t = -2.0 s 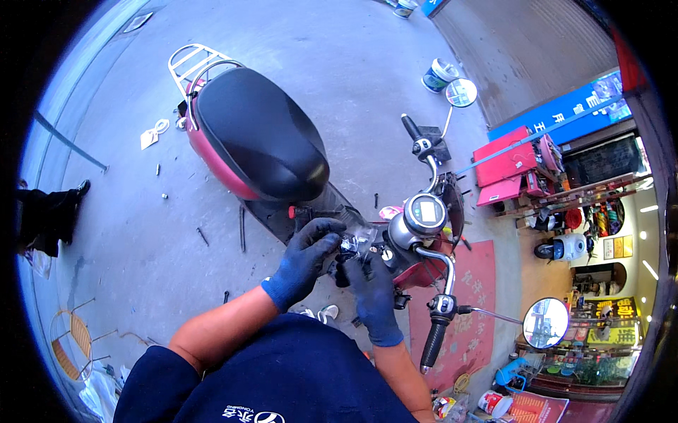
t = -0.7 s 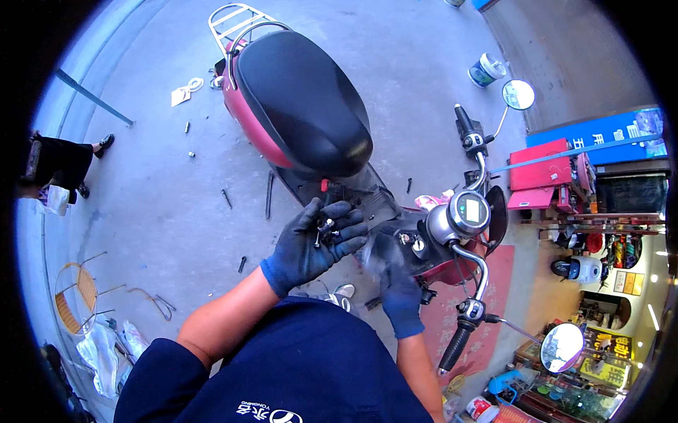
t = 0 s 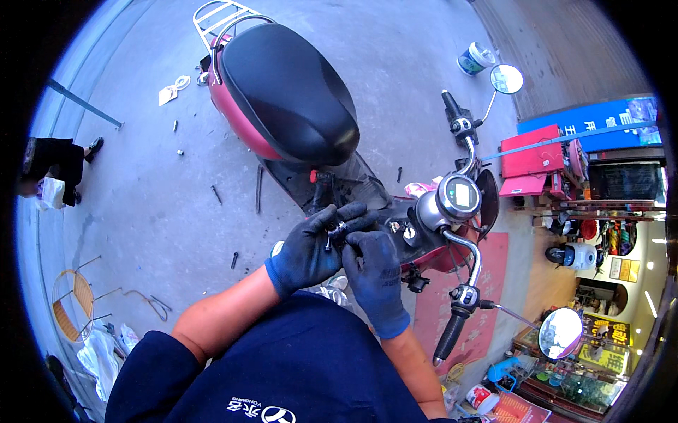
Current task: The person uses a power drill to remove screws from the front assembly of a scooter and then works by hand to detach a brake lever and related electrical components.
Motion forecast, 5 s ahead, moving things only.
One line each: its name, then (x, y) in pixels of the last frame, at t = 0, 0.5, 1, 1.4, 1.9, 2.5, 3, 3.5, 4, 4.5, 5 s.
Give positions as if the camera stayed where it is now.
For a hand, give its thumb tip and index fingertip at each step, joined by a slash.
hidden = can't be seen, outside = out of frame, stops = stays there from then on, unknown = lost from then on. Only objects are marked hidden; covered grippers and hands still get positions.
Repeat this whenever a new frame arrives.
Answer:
black clamp with silver bolts: (336, 232) (344, 231) (356, 231) (355, 229) (365, 242) (356, 251) (370, 260) (382, 265) (394, 270) (405, 276) (410, 272)
black brake lever with master cylinder: (417, 282) (417, 282) (417, 282) (417, 282) (417, 282) (417, 282) (417, 282) (417, 282) (417, 282) (410, 277) (491, 271)
left hand: (335, 205)/(362, 208) (348, 214)/(372, 199) (356, 216)/(376, 206) (351, 208)/(374, 208) (364, 222)/(382, 222) (356, 230)/(368, 235) (352, 244)/(354, 252) (372, 277)/(373, 268) (383, 273)/(380, 273) (405, 271)/(405, 273) (411, 270)/(410, 273)
right hand: (352, 248)/(355, 237) (355, 250)/(361, 238) (373, 239)/(380, 234) (350, 252)/(357, 245) (374, 254)/(378, 247) (361, 252)/(362, 245) (381, 259)/(379, 258) (384, 267)/(379, 267) (390, 282)/(386, 273) (406, 276)/(405, 272) (488, 276)/(476, 277)

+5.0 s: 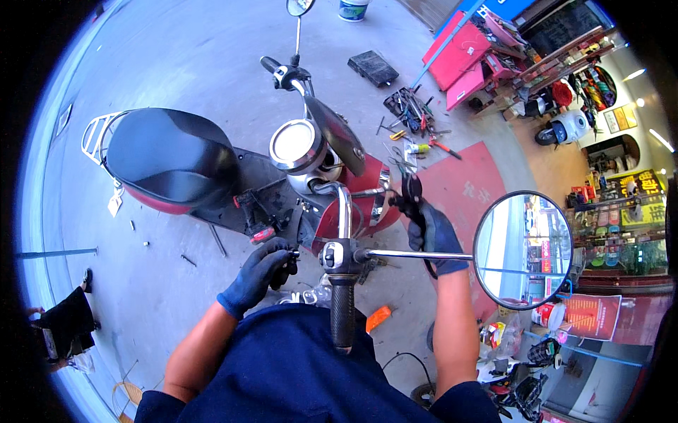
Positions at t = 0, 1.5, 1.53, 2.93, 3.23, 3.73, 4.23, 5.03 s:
black clamp with silver bolts: (290, 255) (352, 225) (352, 225) (354, 226) stops
black brake lever with master cylinder: (412, 198) (373, 209) (373, 209) (376, 216) stops
left hand: (286, 252)/(294, 255) (344, 232)/(348, 224) (344, 232)/(348, 223) (345, 224)/(341, 219) (346, 227)/(342, 222) (343, 224)/(340, 221) (348, 224)/(339, 223) (351, 224)/(340, 227)
right hand: (420, 205)/(405, 214) (385, 221)/(369, 233) (385, 221)/(369, 233) (390, 225)/(375, 239) (390, 226)/(376, 244) (390, 225)/(377, 244) (390, 227)/(377, 244) (390, 227)/(374, 237)

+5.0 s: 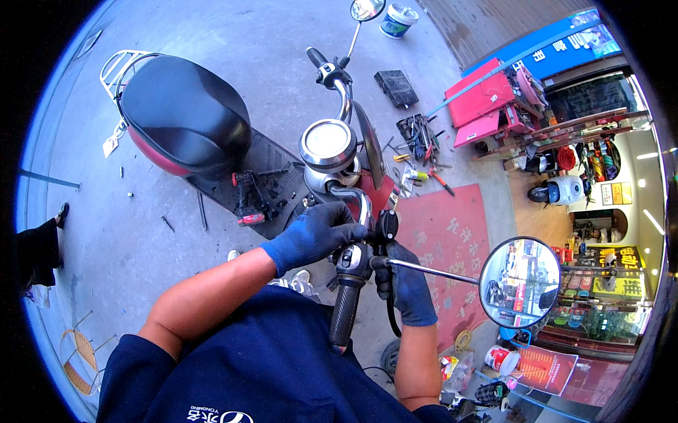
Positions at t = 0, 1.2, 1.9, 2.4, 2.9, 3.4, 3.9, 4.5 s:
black clamp with silver bolts: (369, 234) (367, 235) (367, 234) (359, 236) (359, 232) (358, 236) (355, 232) (356, 229)
left hand: (363, 231)/(349, 231) (360, 232)/(351, 238) (358, 227)/(349, 231) (344, 232)/(343, 234) (347, 237)/(350, 232) (347, 239)/(349, 236) (347, 236)/(349, 237) (342, 234)/(341, 230)

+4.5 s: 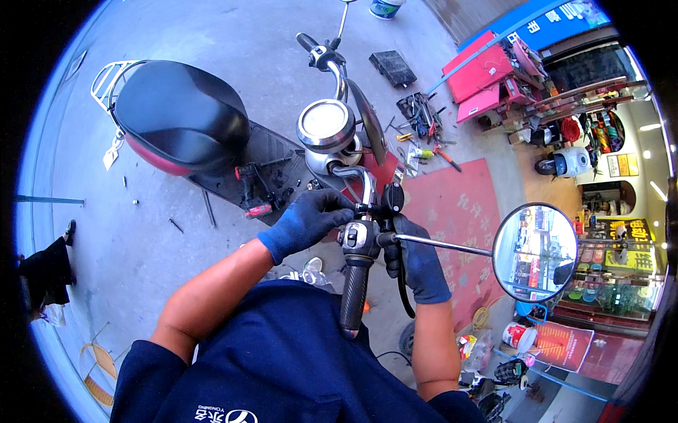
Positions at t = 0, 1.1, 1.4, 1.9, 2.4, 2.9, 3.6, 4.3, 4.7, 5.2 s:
black clamp with silver bolts: (362, 208) (368, 221) (373, 228) (385, 230) (388, 229) (388, 226) (384, 223) (388, 223) (388, 223) (379, 226)
black brake lever with master cylinder: (392, 202) (397, 216) (409, 222) (420, 221) (431, 222) (436, 220) (459, 218) (459, 220) (452, 218) (415, 221)
left hand: (349, 215)/(347, 211) (355, 227)/(361, 217) (358, 230)/(368, 224) (366, 233)/(375, 228) (369, 241)/(377, 231) (366, 247)/(374, 229) (366, 243)/(374, 224) (372, 224)/(387, 217) (372, 228)/(384, 224) (362, 227)/(368, 222)
right hand: (402, 217)/(387, 237) (401, 233)/(384, 239) (411, 234)/(394, 243) (409, 244)/(406, 245) (426, 243)/(415, 249) (426, 243)/(420, 249) (453, 244)/(438, 248) (455, 245)/(435, 249) (448, 238)/(432, 245) (409, 246)/(398, 243)

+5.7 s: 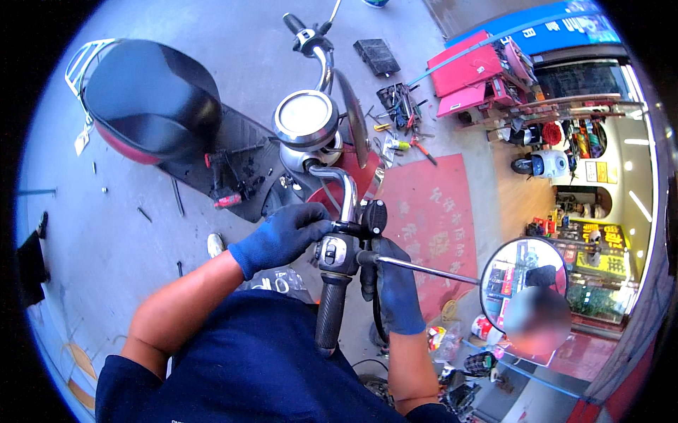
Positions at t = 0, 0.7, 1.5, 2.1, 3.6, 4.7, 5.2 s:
black clamp with silver bolts: (342, 227) (340, 222) (333, 238) (333, 233) (339, 220) hidden hidden
black brake lever with master cylinder: (373, 220) (371, 216) (358, 234) (358, 232) (368, 213) hidden hidden
left hand: (330, 228)/(325, 228) (326, 224)/(327, 218) (318, 234)/(315, 235) (322, 221)/(320, 235) (323, 230)/(333, 222) (247, 248)/(257, 256) (287, 341)/(287, 337)
right hand: (369, 249)/(368, 259) (379, 233)/(358, 248) (348, 264)/(356, 252) (354, 259)/(355, 260) (376, 234)/(355, 244) (337, 255)/(327, 266) (296, 276)/(296, 275)

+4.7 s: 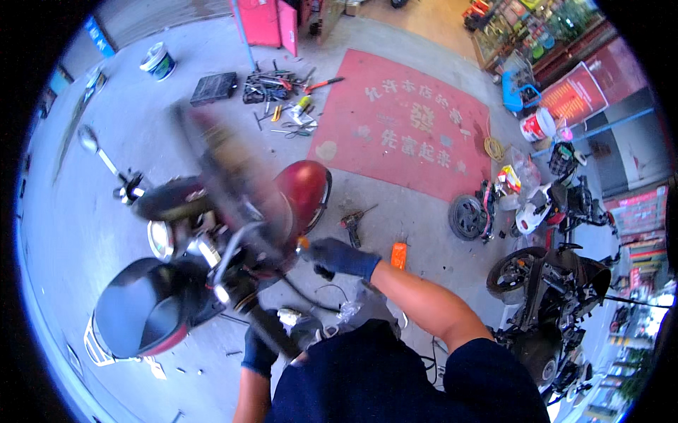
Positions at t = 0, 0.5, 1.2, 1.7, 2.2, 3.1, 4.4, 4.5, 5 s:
silver banjo bolt: hidden hidden hidden (341, 202) (291, 210) (259, 218) (226, 226) (229, 227) (219, 218)
left hand: (259, 318)/(272, 314) (368, 337)/(366, 333) (350, 294)/(355, 295) (338, 201)/(345, 196) (290, 217)/(286, 207) (259, 228)/(250, 221) (235, 232)/(229, 235) (233, 231)/(228, 234) (261, 229)/(241, 231)
right hand: (307, 254)/(316, 267) (355, 270)/(354, 269) (348, 277)/(345, 279) (351, 207)/(339, 198) (297, 212)/(286, 203) (272, 210)/(258, 210) (214, 217)/(212, 221) (219, 218)/(217, 222) (223, 217)/(217, 215)

